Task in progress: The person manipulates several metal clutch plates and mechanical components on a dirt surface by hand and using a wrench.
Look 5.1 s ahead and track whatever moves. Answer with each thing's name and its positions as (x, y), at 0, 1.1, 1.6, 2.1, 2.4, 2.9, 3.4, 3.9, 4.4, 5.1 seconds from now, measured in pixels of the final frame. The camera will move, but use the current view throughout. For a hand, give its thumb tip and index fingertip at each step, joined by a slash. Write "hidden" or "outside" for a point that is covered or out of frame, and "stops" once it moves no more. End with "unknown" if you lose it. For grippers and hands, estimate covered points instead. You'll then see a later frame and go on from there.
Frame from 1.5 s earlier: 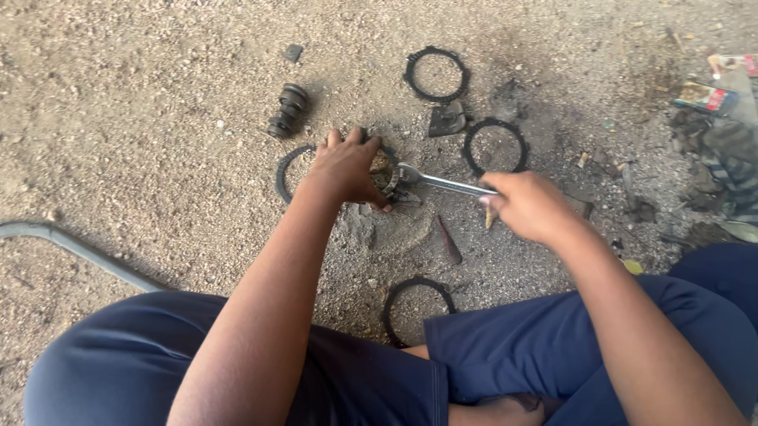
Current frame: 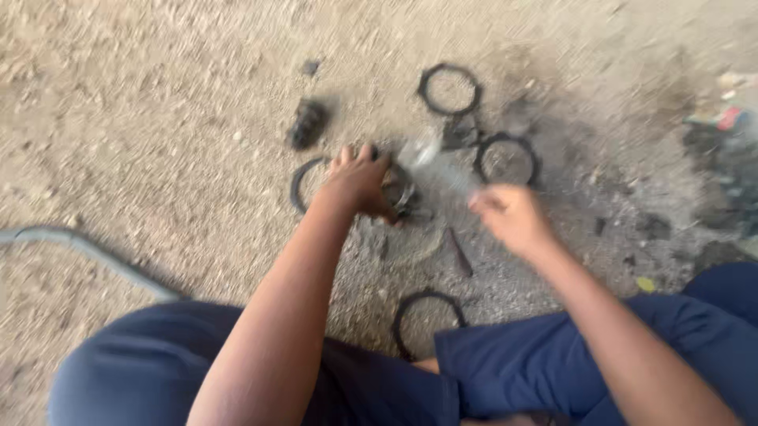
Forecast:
silver open-ended wrench: (456, 179) (446, 213) (444, 224) (451, 218) (452, 214) (455, 222) (478, 179) (473, 187) stops
small dark chisel: (461, 254) (461, 254) (461, 254) (461, 254) (461, 254) (461, 254) (461, 254) (461, 254) (436, 184) (419, 192)
right hand: (469, 201)/(465, 197) (454, 221)/(465, 240) (450, 235)/(458, 241) (452, 230)/(467, 248) (457, 227)/(469, 237) (461, 234)/(472, 247) (480, 194)/(476, 214) (445, 249)/(465, 233) (447, 192)/(445, 182) (418, 202)/(423, 188)

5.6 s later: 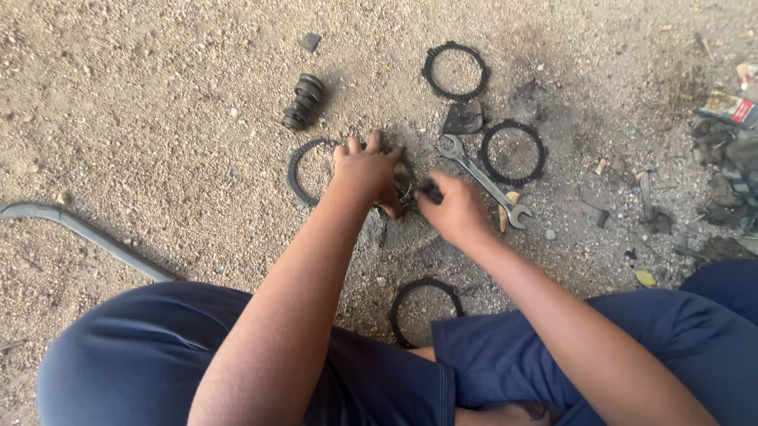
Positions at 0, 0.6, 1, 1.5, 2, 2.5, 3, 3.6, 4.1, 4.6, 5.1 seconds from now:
clutch plate with shiny scraped patch: (383, 178) (354, 168) (364, 167) (385, 163) (385, 166) (387, 167) (389, 163) (389, 163) (388, 166) (389, 167) (386, 161)
small dark chisel: (428, 189) (422, 198) (408, 195) (439, 168) (431, 170) (434, 172) (433, 170) (427, 165) (428, 160) (427, 161) (468, 166)
left hand: (398, 226)/(402, 146) (366, 206)/(376, 139) (375, 208)/(385, 139) (399, 212)/(408, 139) (409, 213)/(408, 135) (409, 214)/(407, 135) (411, 204)/(404, 135) (408, 203)/(403, 132) (409, 206)/(403, 135) (410, 206)/(403, 136) (408, 208)/(401, 130)
right hand: (419, 197)/(424, 192) (412, 204)/(412, 196) (403, 206)/(402, 199) (429, 172)/(430, 164) (423, 177)/(424, 169) (420, 177)/(428, 172) (425, 179)/(433, 177) (424, 176)/(430, 172) (424, 172)/(430, 168) (419, 173)/(428, 168) (452, 175)/(456, 165)

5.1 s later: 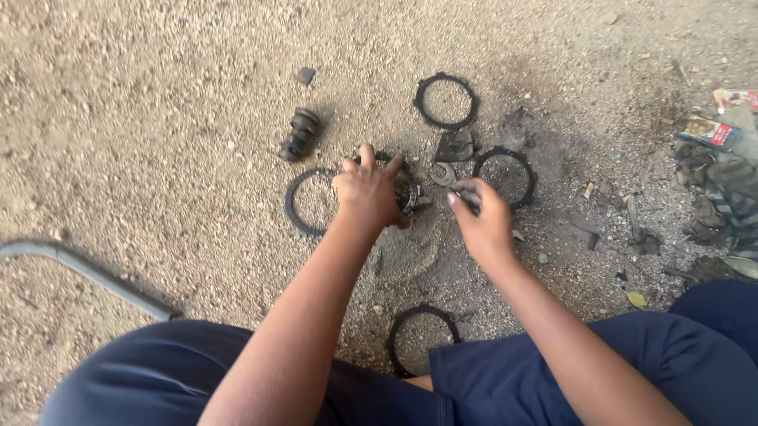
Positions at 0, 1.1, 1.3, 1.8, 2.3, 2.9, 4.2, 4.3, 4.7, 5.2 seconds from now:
clutch plate with shiny scraped patch: (384, 186) (371, 258) (348, 250) (343, 224) (386, 192) (388, 194) (382, 193) stops
small dark chisel: (467, 200) (451, 199) (453, 198) (444, 200) (461, 190) (425, 210) (425, 204) (425, 200) (426, 211) (422, 198)
smooth grey clutch ring: (317, 201) (317, 201) (307, 191) (279, 175) stops
left hand: (407, 233)/(397, 154) (413, 294)/(373, 210) (399, 270)/(337, 196) (386, 258)/(340, 190) (414, 234)/(397, 153) (409, 238)/(402, 161) (398, 238)/(408, 156) (403, 238)/(407, 156) (404, 239)/(406, 160) (400, 241)/(401, 160)
right hand: (450, 198)/(453, 188) (446, 202)/(448, 190) (450, 202)/(451, 190) (436, 209)/(440, 196) (449, 189)/(451, 180) (425, 219)/(420, 204) (419, 205)/(422, 192) (419, 200)/(421, 188) (421, 214)/(426, 204) (416, 200)/(419, 191)

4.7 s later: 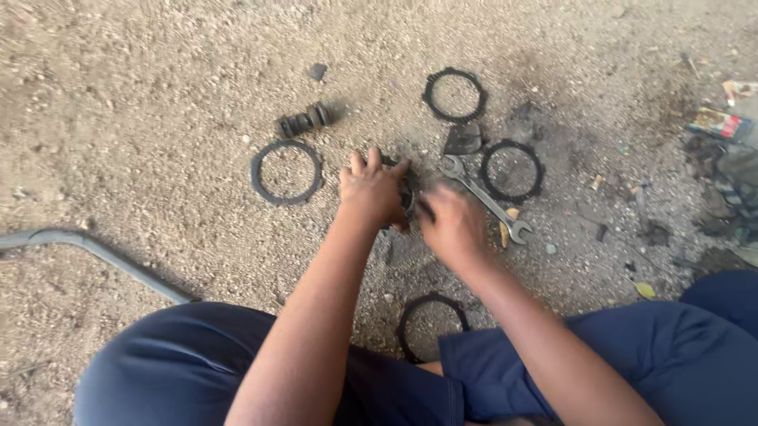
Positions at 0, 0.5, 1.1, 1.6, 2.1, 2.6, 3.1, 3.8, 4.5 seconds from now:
small dark chisel: (424, 208) (421, 196) (422, 198) (421, 205) (421, 194) (424, 188) (420, 196) (421, 209) (425, 206)
right hand: (419, 211)/(424, 201) (415, 197)/(417, 189) (415, 198)/(419, 185) (413, 204)/(418, 190) (417, 200)/(417, 193) (417, 189)/(415, 176) (419, 195)/(414, 187) (419, 212)/(417, 198) (419, 210)/(417, 198)

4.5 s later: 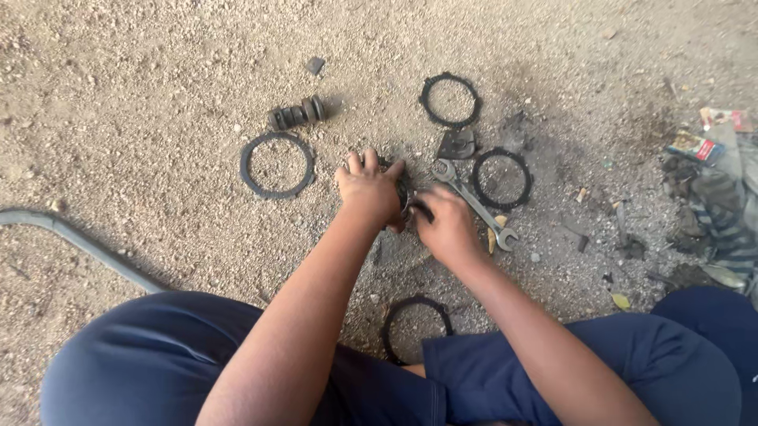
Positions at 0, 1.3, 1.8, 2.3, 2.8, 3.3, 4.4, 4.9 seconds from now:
right hand: (416, 212)/(414, 200) (420, 200)/(420, 184) (418, 206)/(417, 194) (416, 202)/(417, 191) (415, 220)/(414, 209) (415, 205)/(411, 195) (416, 200)/(420, 188) (418, 211)/(418, 196)

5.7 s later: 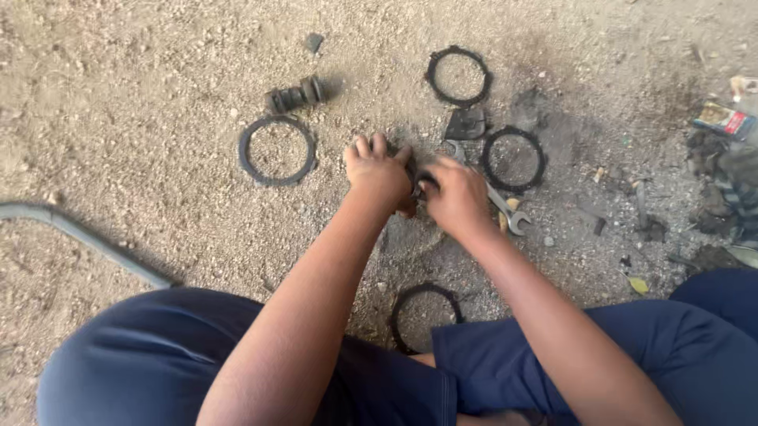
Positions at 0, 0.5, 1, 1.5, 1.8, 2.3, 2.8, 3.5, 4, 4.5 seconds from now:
clutch plate with shiny scraped patch: (384, 175) (384, 178) (383, 178) (384, 179) (386, 178) (380, 170) (398, 171) (395, 182) (400, 170) (393, 163)
small dark chisel: (426, 181) (426, 184) (423, 197) (424, 183) (425, 189) (421, 169) (487, 197) (440, 196) (449, 193) (459, 184)
left hand: (408, 218)/(406, 144) (409, 222)/(407, 144) (408, 221)/(404, 144) (412, 221)/(406, 143) (409, 218)/(410, 138) (409, 197)/(413, 124) (413, 228)/(423, 118) (393, 234)/(406, 121) (378, 153)/(363, 147) (372, 148)/(358, 153)
right hand: (426, 185)/(421, 169) (428, 188)/(421, 171) (423, 195)/(419, 179) (429, 186)/(424, 171) (429, 192)/(427, 178) (416, 177)/(419, 166) (476, 203)/(470, 198) (426, 200)/(424, 200) (431, 195)/(429, 196) (449, 188)/(456, 161)

